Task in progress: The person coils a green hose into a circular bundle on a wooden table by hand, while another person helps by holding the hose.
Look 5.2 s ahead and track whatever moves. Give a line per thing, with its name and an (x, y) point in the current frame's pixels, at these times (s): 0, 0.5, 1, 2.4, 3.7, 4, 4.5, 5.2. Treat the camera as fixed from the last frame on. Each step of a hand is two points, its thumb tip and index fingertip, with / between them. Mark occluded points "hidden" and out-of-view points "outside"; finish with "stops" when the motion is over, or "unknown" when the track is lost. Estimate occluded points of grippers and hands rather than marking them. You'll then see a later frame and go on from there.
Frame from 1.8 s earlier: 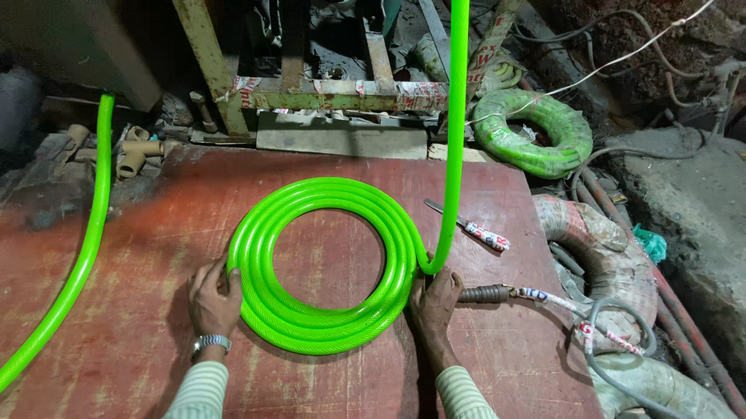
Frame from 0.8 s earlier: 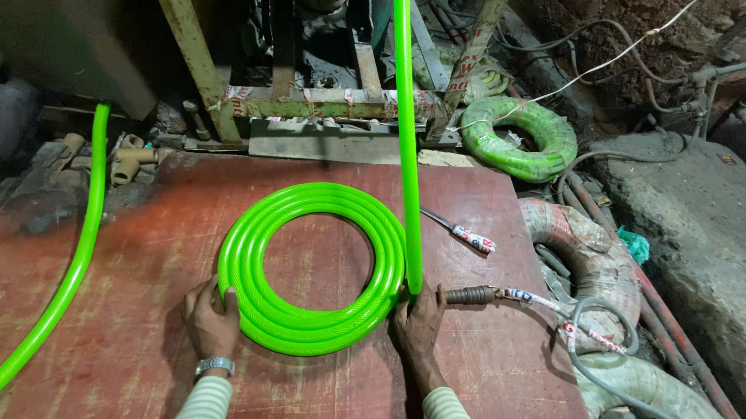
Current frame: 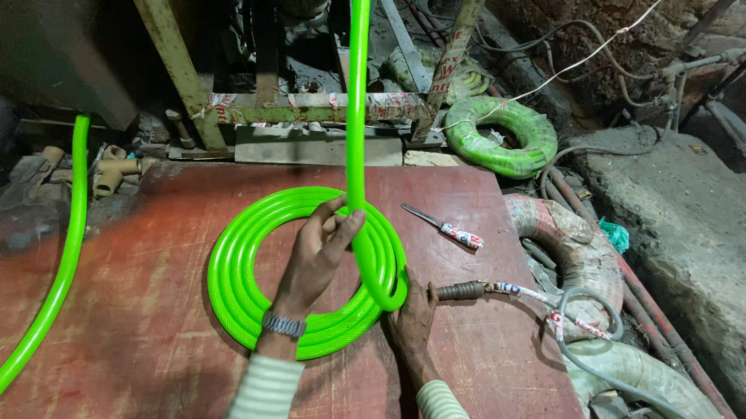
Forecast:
left hand: (355, 217)/(351, 196) (297, 262)/(312, 257) (294, 288)/(309, 278) (262, 318)/(278, 313) (225, 309)/(235, 318) (209, 318)/(209, 287) (209, 293)/(216, 293) (208, 291)/(204, 278)
right hand: (395, 300)/(408, 269) (392, 293)/(403, 270) (394, 295)/(402, 270) (380, 310)/(401, 298) (382, 310)/(397, 304) (382, 311)/(397, 305) (381, 311)/(396, 305) (380, 313)/(400, 296)

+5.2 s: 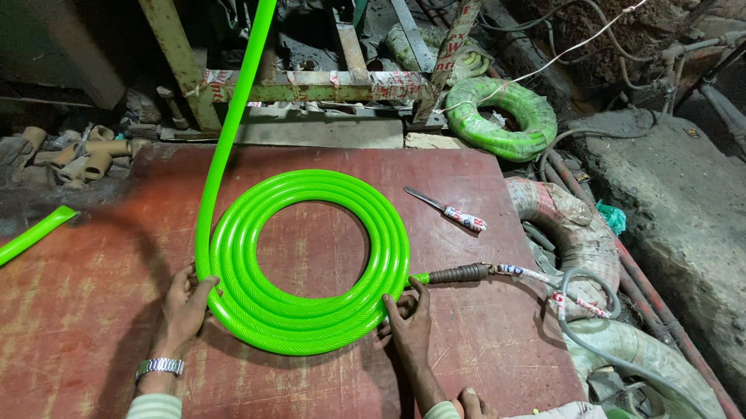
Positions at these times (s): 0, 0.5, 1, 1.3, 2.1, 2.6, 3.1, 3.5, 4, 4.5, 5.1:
bright green hose: (312, 186) (313, 186) (313, 186) (311, 187) (293, 185) (291, 185) (274, 179) (272, 182) (277, 184) (283, 182) (287, 180)
left hand: (212, 277)/(207, 264) (210, 279)/(207, 273) (203, 282)/(192, 275) (205, 285)/(198, 280) (204, 282)/(187, 254) (206, 279)/(203, 254) (205, 279)/(202, 254) (203, 280)/(198, 250) (202, 279)/(202, 249) (207, 279)/(207, 251) (208, 278)/(207, 252)
right hand: (389, 296)/(408, 279) (389, 299)/(406, 279) (387, 299)/(406, 279) (390, 297)/(405, 279) (404, 268)/(412, 258) (325, 85)/(346, 72) outside outside (410, 47)/(421, 39) (418, 79)/(425, 72) (422, 114)/(428, 102)

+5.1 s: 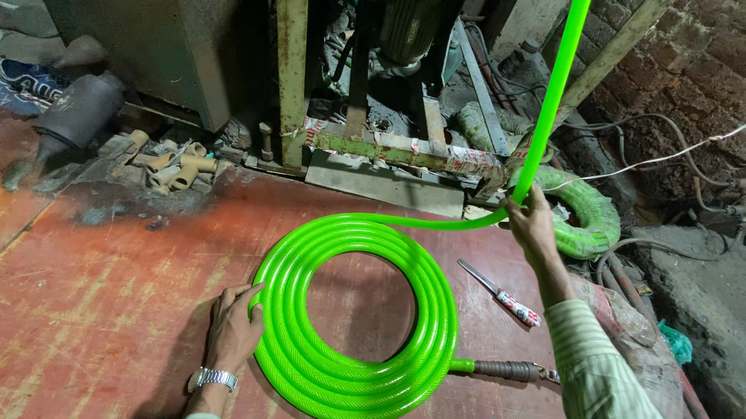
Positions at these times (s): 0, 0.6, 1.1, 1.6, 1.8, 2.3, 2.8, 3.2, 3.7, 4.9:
bright green hose: (357, 233) (357, 233) (360, 233) (363, 233) (363, 234) (364, 234) (364, 234) (365, 234) (371, 235) (386, 240)
left hand: (256, 310)/(262, 284) (255, 310)/(260, 283) (254, 309)/(258, 284) (253, 309)/(256, 288) (252, 309)/(255, 289) (251, 309)/(254, 289) (250, 309)/(254, 289) (249, 309)/(252, 288) (255, 322)/(264, 301) (514, 239)/(509, 236)
right hand: (502, 201)/(510, 189) (499, 224)/(506, 218) (493, 242)/(498, 235) (489, 259)/(494, 256) (480, 264)/(485, 260) (471, 285)/(480, 283) (468, 301)/(479, 298) (460, 318)/(470, 313) (460, 327)/(469, 315) (460, 342)/(471, 312)

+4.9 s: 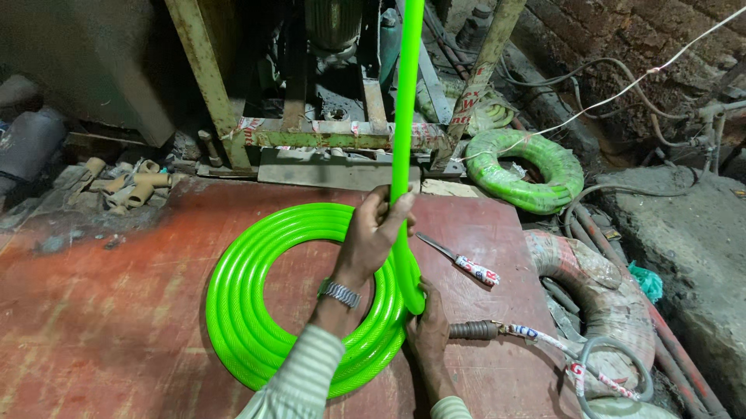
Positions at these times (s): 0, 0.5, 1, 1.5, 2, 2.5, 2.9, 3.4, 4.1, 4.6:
left hand: (411, 200)/(413, 198) (328, 225)/(335, 221) (322, 256)/(325, 238) (310, 269)/(311, 255) (291, 239)/(275, 265) (277, 254)/(276, 244) (273, 274)/(280, 262) (256, 272)/(260, 270) (224, 294)/(228, 289) (225, 317)/(231, 313)
right hand: (416, 311)/(422, 281) (415, 309)/(418, 280) (425, 312)/(417, 288) (407, 310)/(412, 294) (410, 310)/(413, 295) (405, 306)/(417, 285) (426, 281)/(435, 264) (415, 306)/(425, 287) (402, 320)/(425, 297) (400, 322)/(425, 297)

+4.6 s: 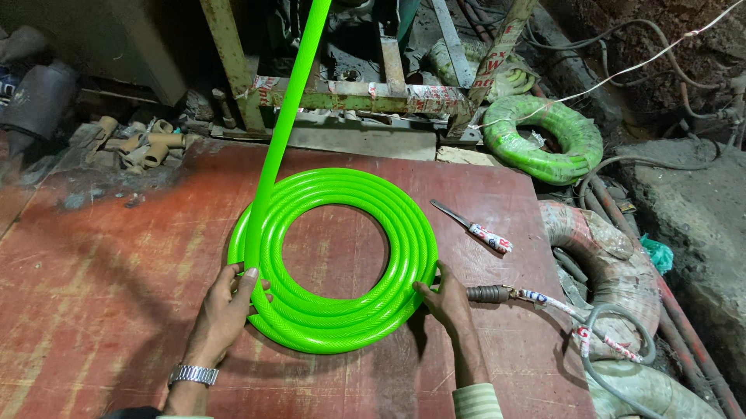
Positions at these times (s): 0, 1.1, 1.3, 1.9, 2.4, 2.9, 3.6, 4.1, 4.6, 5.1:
bright green hose: (336, 187) (328, 188) (327, 189) (324, 187) (321, 187) (320, 187) (321, 186) (313, 179) stops
left hand: (253, 272)/(257, 269) (250, 290)/(235, 247) (246, 290)/(234, 253) (235, 262)/(222, 230) (229, 249)/(224, 233) (231, 252)/(226, 227) (233, 252)/(231, 228) stops
right hand: (416, 284)/(440, 261) (337, 335)/(333, 324) (319, 359)/(312, 342) (316, 353)/(311, 343) (292, 363)/(281, 336) (289, 355)/(281, 337) (313, 237)/(313, 230) (334, 2)/outside (365, 30)/(373, 21) (434, 54)/(437, 50)

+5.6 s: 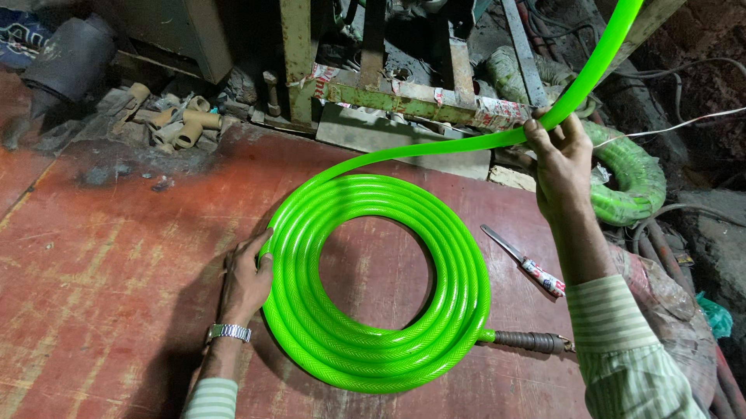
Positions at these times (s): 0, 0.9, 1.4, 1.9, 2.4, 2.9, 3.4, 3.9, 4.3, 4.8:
right hand: (530, 118)/(538, 111) (487, 163)/(498, 155) (477, 179)/(491, 173) (477, 195)/(494, 188) (550, 167)/(576, 153) (538, 194)/(555, 183) (515, 223)/(536, 214) (507, 243)/(531, 239) (495, 258)/(519, 253) (480, 280)/(504, 272)

